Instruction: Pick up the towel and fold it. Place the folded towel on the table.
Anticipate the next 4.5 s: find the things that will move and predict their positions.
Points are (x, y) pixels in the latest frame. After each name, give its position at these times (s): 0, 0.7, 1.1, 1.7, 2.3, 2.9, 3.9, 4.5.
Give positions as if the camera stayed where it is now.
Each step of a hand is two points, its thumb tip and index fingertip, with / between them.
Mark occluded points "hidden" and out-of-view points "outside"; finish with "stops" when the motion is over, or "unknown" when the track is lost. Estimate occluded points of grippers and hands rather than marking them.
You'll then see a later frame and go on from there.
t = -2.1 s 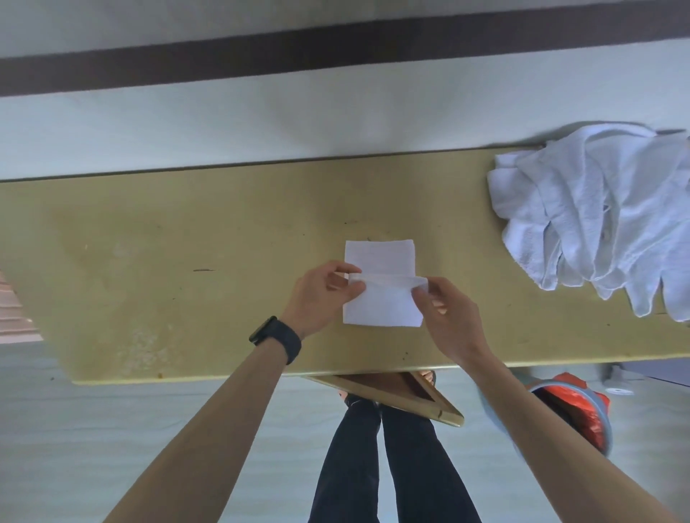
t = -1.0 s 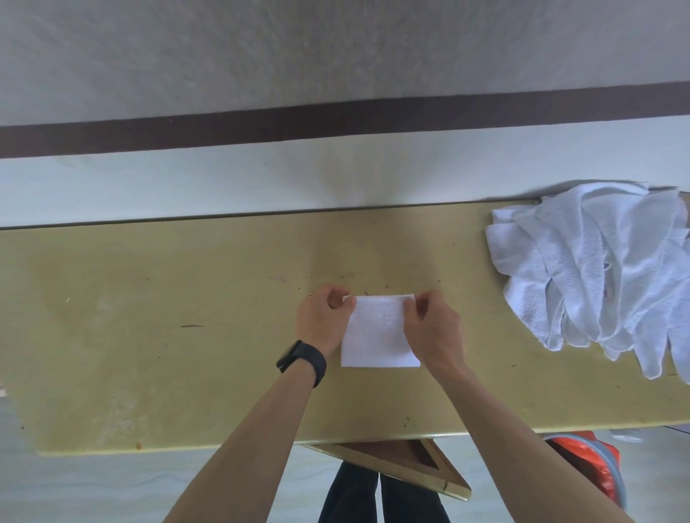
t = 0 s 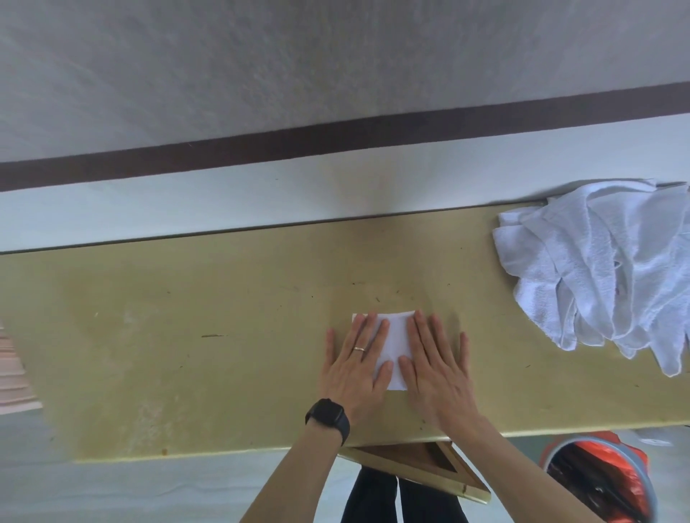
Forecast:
small white towel: (390, 349) (389, 394) (392, 406) hidden hidden hidden hidden hidden
left hand: (386, 359)/(379, 320) (366, 373)/(347, 369) (368, 378)/(355, 370) unknown
right hand: (408, 357)/(420, 321) (409, 374)/(432, 366) (413, 386)/(419, 385) outside unknown

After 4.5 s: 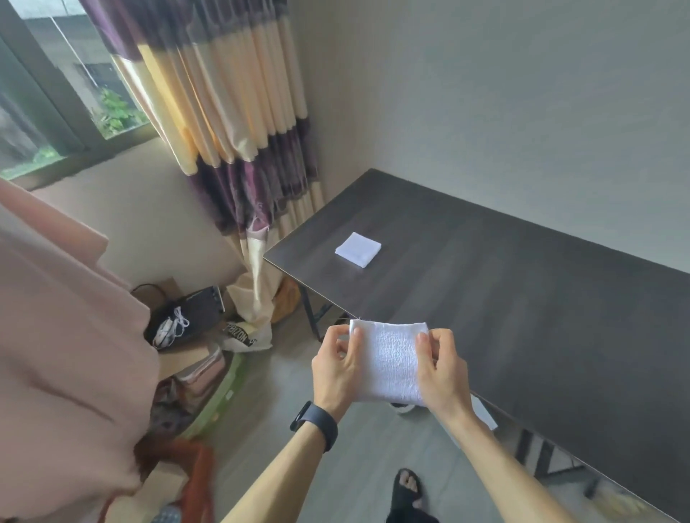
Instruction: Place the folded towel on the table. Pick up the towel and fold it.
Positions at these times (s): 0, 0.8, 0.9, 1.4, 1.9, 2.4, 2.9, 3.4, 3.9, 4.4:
small white towel: (388, 362) (401, 241) (402, 240) (401, 250) (400, 254) (402, 258) (404, 259) (400, 239) hidden hidden
left hand: (358, 329)/(360, 339) (392, 233)/(390, 242) (395, 234)/(393, 243) (394, 252)/(392, 257) (393, 253)/(389, 256) (394, 271)/(400, 259) (394, 270)/(400, 260) (438, 246)/(452, 231) (605, 314)/(655, 308) unknown
right hand: (422, 336)/(425, 351) (427, 251)/(426, 260) (428, 251)/(428, 261) (423, 259)/(422, 267) (423, 263)/(422, 272) (410, 272)/(422, 267) (412, 273)/(424, 267) (462, 259)/(471, 258) (616, 355)/(660, 379) unknown

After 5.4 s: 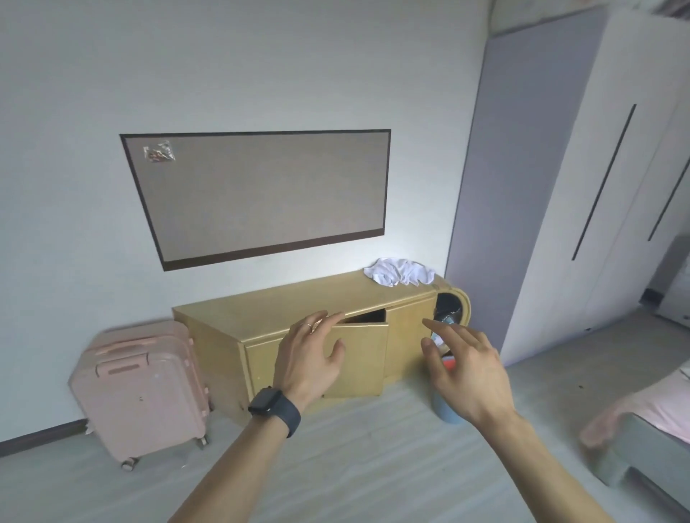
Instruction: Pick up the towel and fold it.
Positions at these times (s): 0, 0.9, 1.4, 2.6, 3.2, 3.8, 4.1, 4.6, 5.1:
small white towel with red logo: hidden hidden hidden (392, 255) (364, 237) (339, 260) (329, 253) (327, 261) (335, 296)
left hand: (339, 339)/(341, 313) (353, 270)/(352, 260) (359, 271)/(359, 266) (365, 288)/(361, 282) (360, 233)/(359, 237) (316, 262)/(317, 260) (307, 250)/(309, 249) (307, 270)/(310, 267) (319, 315)/(322, 310)
right hand: (429, 342)/(424, 323) (390, 264)/(389, 258) (388, 267)/(388, 269) (392, 263)/(393, 266) (369, 231)/(367, 232) (357, 251)/(355, 253) (350, 242)/(350, 245) (352, 263)/(352, 262) (364, 298)/(364, 302)

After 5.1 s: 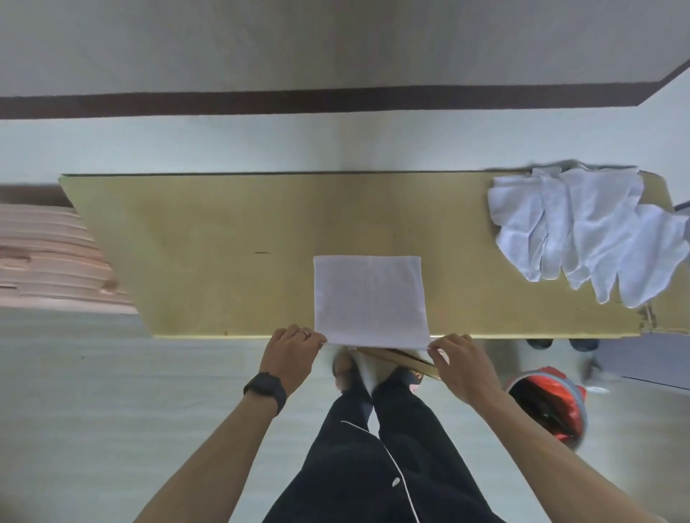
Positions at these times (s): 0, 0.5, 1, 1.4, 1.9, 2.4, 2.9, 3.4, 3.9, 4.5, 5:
small white towel with red logo: (370, 301) (369, 285) (367, 282) (367, 281) (367, 281) (369, 269) (367, 280) (368, 288) (370, 264) stops
left hand: (310, 356)/(318, 347) (316, 266)/(317, 263) (315, 254)/(319, 252) (315, 255)/(318, 254) (342, 276)/(342, 268) (349, 305)/(351, 290) (338, 338)/(348, 316) (338, 336)/(345, 329) (358, 249)/(353, 256) (348, 239)/(346, 250) (347, 240)/(332, 243)
right hand: (432, 347)/(429, 348) (424, 265)/(420, 266) (417, 258)/(414, 256) (416, 256)/(414, 255) (389, 289)/(394, 281) (385, 268)/(371, 243) (392, 341)/(391, 312) (394, 336)/(390, 324) (399, 250)/(396, 258) (395, 235)/(394, 246) (396, 238)/(404, 245)

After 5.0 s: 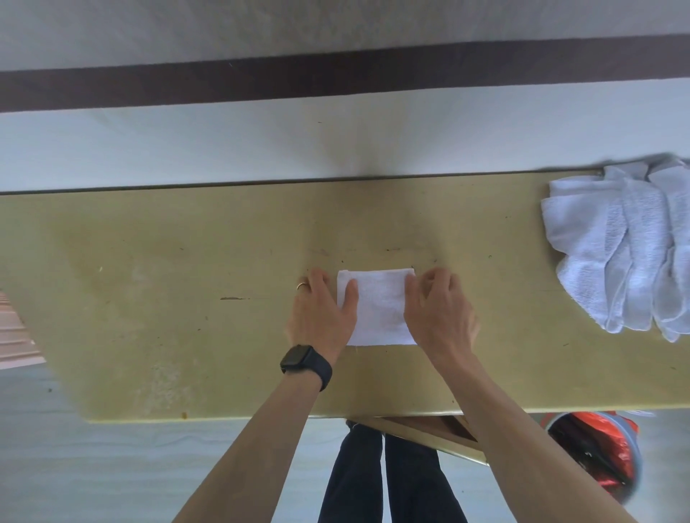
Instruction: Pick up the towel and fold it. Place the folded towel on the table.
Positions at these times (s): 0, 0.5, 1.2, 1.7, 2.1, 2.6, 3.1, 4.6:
small white towel with red logo: (378, 307) (378, 307) (374, 354) (381, 362) (426, 365) hidden hidden hidden
left hand: (347, 281)/(326, 282) (368, 317)/(361, 277) (348, 340)/(329, 335) (350, 348)/(332, 334) (348, 332)/(349, 318) unknown
right hand: (418, 276)/(428, 283) (392, 314)/(404, 279) (396, 334)/(418, 331) (405, 353)/(416, 347) (509, 376)/(508, 381) unknown

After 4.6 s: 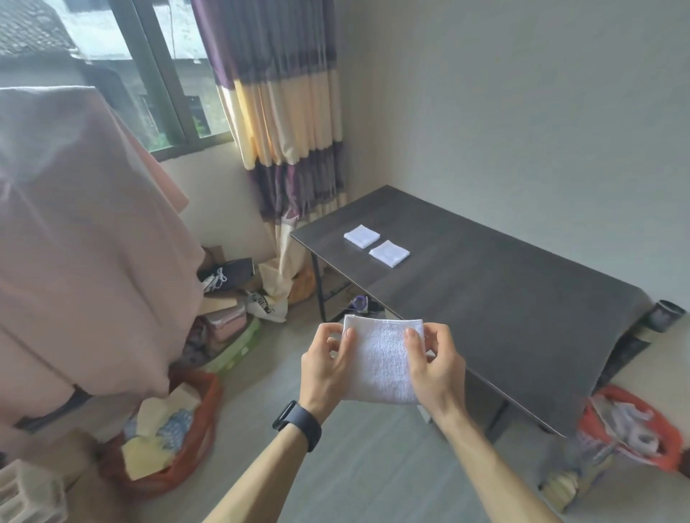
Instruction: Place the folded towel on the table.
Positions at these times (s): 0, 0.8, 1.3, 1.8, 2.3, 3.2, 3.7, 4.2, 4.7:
small white towel with red logo: (382, 359) (345, 242) (352, 222) (354, 226) (360, 233) (361, 233) (358, 237) (358, 230) (358, 230)
left hand: (351, 330)/(350, 338) (333, 225)/(331, 232) (344, 207)/(342, 212) (350, 214)/(349, 219) (356, 223)/(356, 226) (356, 232)/(364, 225) (356, 233)/(363, 227) (355, 227)/(366, 223) (410, 246)/(428, 246)
right hand: (411, 331)/(416, 334) (361, 232)/(364, 237) (367, 214)/(368, 219) (369, 220)/(369, 226) (375, 229)/(373, 235) (368, 232)/(378, 231) (366, 235)/(377, 236) (373, 228)/(382, 226) (414, 258)/(424, 262)

